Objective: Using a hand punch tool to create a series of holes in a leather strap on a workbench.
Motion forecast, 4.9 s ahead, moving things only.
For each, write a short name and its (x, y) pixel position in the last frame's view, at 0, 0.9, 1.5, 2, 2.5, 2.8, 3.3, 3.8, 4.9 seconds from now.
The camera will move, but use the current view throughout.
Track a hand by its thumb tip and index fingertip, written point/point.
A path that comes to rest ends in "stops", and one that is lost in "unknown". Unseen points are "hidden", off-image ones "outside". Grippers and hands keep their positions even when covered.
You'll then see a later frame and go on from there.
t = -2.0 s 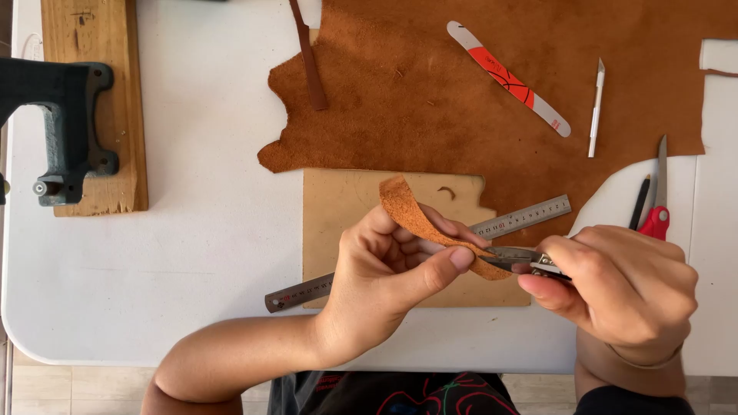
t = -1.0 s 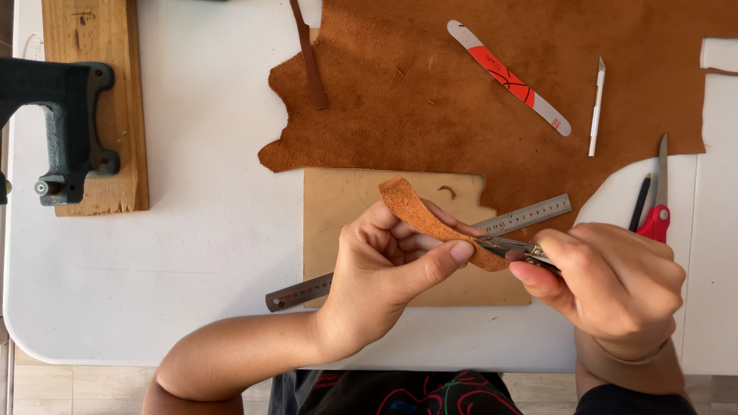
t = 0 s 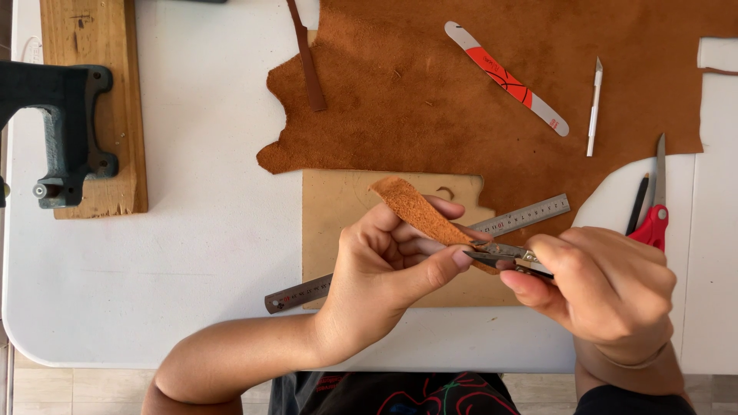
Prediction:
small metal snips: (520, 258) (528, 249) (528, 253) (521, 257) (530, 258) (527, 260) (525, 259) (519, 257) (541, 244)
left hand: (466, 259)/(457, 216) (454, 247)/(455, 218) (459, 252)/(458, 221) (462, 258)/(458, 227) (457, 251)/(451, 228) (460, 260)/(454, 231) (459, 258)/(455, 232) (463, 259)/(458, 234) (459, 256)/(437, 188)
right hand: (511, 276)/(541, 252) (525, 265)/(537, 230) (521, 275)/(552, 247) (510, 276)/(542, 250) (520, 281)/(552, 254) (518, 280)/(552, 255) (517, 276)/(549, 257) (505, 276)/(541, 252) (531, 266)/(543, 222)

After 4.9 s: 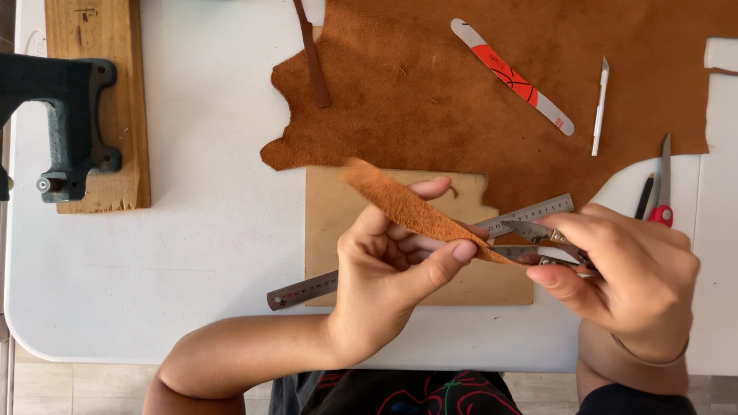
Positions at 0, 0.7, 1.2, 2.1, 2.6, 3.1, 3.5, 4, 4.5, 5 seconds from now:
tan leather strap: (429, 220) (436, 223) (435, 222) (434, 218) (450, 234) (453, 229) (452, 230) (453, 232) (451, 229) (444, 239)
small metal snips: (548, 243) (533, 253) (528, 250) (519, 240) (554, 232) (536, 249) (530, 253) (529, 257) (527, 256) (550, 260)
left hand: (466, 255)/(444, 186) (466, 253)/(451, 209) (466, 251)/(452, 203) (466, 246)/(448, 194) (460, 243)/(456, 237) (455, 245)/(463, 237) (459, 251)/(469, 242) (463, 256)/(470, 250) (464, 254)/(469, 248) (471, 262)/(474, 242)
right hand: (538, 266)/(550, 221) (525, 268)/(554, 248) (520, 263)/(554, 251) (504, 257)/(538, 238) (535, 298)/(548, 212) (527, 264)/(550, 240) (521, 265)/(546, 248) (513, 274)/(546, 251) (515, 270)/(548, 254) (539, 272)/(566, 250)

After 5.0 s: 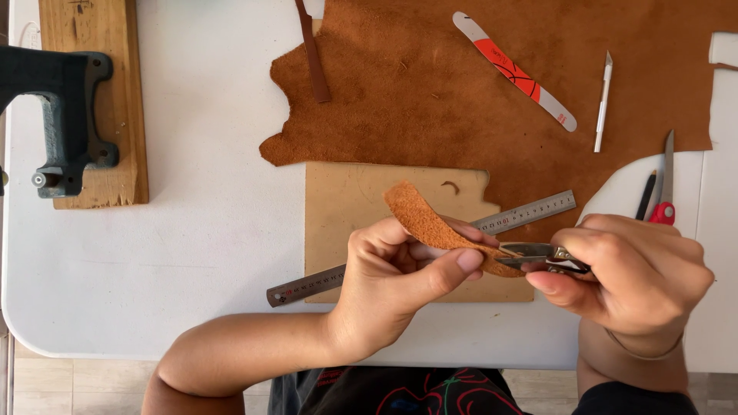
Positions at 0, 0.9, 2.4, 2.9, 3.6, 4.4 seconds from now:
tan leather strap: (445, 236) (429, 204) (447, 203) (436, 204) (441, 205) (442, 204)
small metal snips: (552, 257) (519, 227) (533, 231) (531, 220) (521, 223) (515, 224)
left hand: (473, 259)/(476, 239) (460, 231)/(436, 198) (460, 221)/(461, 216) (458, 224)/(458, 216) (455, 222)/(461, 216) (458, 221)/(465, 221)
right hand: (541, 269)/(568, 247) (507, 243)/(541, 231) (502, 228)/(517, 222) (520, 230)/(540, 212) (515, 230)/(536, 221) (510, 232)/(531, 223)

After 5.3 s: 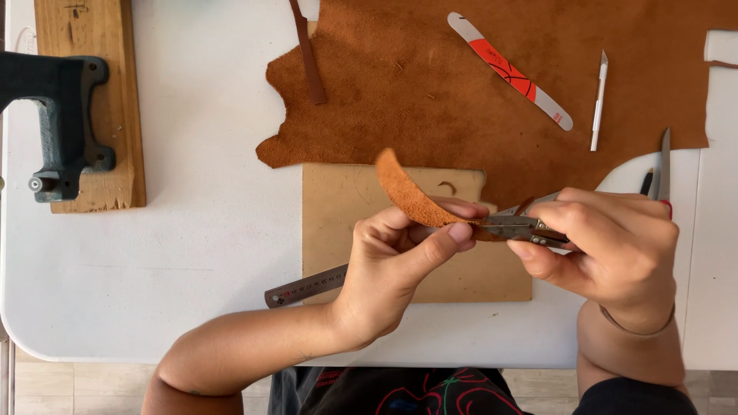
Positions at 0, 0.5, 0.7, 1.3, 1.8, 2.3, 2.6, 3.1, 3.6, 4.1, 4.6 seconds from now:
tan leather strap: (429, 212) (437, 209) (427, 200) (422, 195) (422, 194) (416, 196) (430, 167) (418, 159) (424, 183) (431, 190) (429, 191)
small metal snips: (533, 229) (523, 230) (514, 224) (508, 219) (504, 222) (564, 215) (581, 134) (533, 174) (543, 177) (520, 201) (516, 204)
left hand: (464, 231)/(472, 218) (462, 235)/(455, 184) (455, 228)/(449, 181) (454, 222)/(444, 175) (460, 227)/(449, 179) (452, 219)/(445, 197) (447, 174)/(458, 182) (349, 140)/(437, 131) (451, 197)/(460, 178) (453, 204)/(469, 191) (454, 206)/(472, 192)
right hand: (523, 227)/(542, 227) (511, 234)/(526, 224) (502, 232)/(527, 222) (493, 230)/(522, 223) (491, 230)/(520, 223) (547, 225)/(555, 206) (523, 172)/(569, 146) (470, 208)/(500, 192) (528, 194)/(526, 162) (519, 211)/(533, 193) (516, 212)/(534, 197)

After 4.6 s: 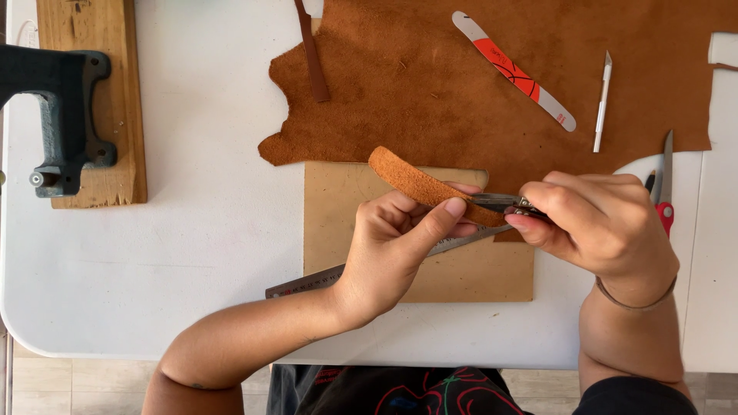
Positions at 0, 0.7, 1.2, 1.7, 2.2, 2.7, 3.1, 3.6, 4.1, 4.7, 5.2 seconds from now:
tan leather strap: (432, 191) (428, 192) (426, 192) (427, 193) (452, 189) (442, 194) (442, 193) (430, 191) (433, 192) (431, 192) (422, 193)
small metal snips: (519, 205) (507, 204) (504, 204) (498, 212) (538, 207) (528, 211) (516, 214) (516, 213) (511, 215) (504, 215) (510, 213)
left hand: (457, 206)/(476, 193) (456, 206)/(472, 198) (456, 208)/(473, 204) (455, 210)/(475, 200) (459, 206)/(466, 204) (457, 213)/(462, 210) (458, 214)/(462, 214) (453, 215)/(460, 208) (455, 216)/(462, 212) (460, 221)/(467, 213) (448, 215)/(456, 200)
right hand: (519, 214)/(537, 199) (503, 213)/(523, 202) (503, 214)/(523, 204) (498, 222)/(514, 209) (511, 222)/(530, 202) (522, 220)/(538, 200) (513, 226)/(533, 208) (510, 225)/(533, 210) (507, 228)/(529, 212) (499, 231)/(523, 213) (506, 229)/(530, 213)

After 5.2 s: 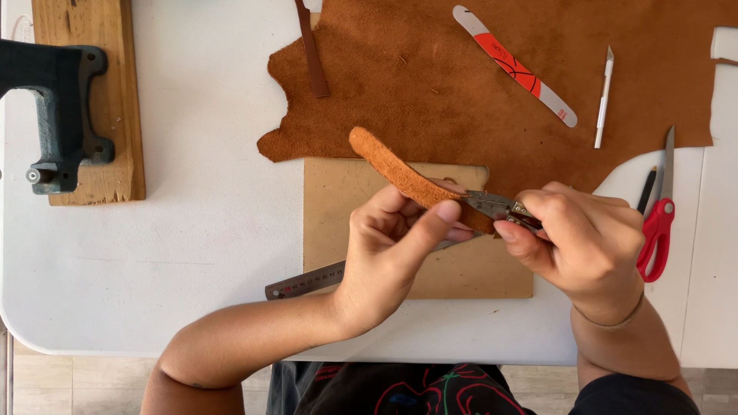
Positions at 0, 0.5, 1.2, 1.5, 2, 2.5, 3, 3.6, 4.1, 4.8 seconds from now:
small metal snips: (512, 210) (517, 211) (510, 210) (510, 210) (508, 209) (523, 208) (522, 212) (517, 210) (546, 206) (531, 206)
left hand: (449, 211)/(457, 197) (454, 208)/(467, 199) (452, 206)/(467, 205) (455, 209)/(469, 202) (457, 209)/(468, 205) (453, 209)/(470, 207) (465, 218)/(479, 221) (462, 213)/(476, 224) (461, 215)/(480, 202) (457, 204)/(473, 194)
right hand: (508, 226)/(532, 210) (514, 220)/(536, 209) (505, 220)/(531, 210) (506, 223)/(531, 210) (504, 223)/(531, 210) (518, 216)/(540, 208) (517, 220)/(539, 209) (510, 221)/(537, 210) (536, 217)/(554, 190) (520, 211)/(538, 196)

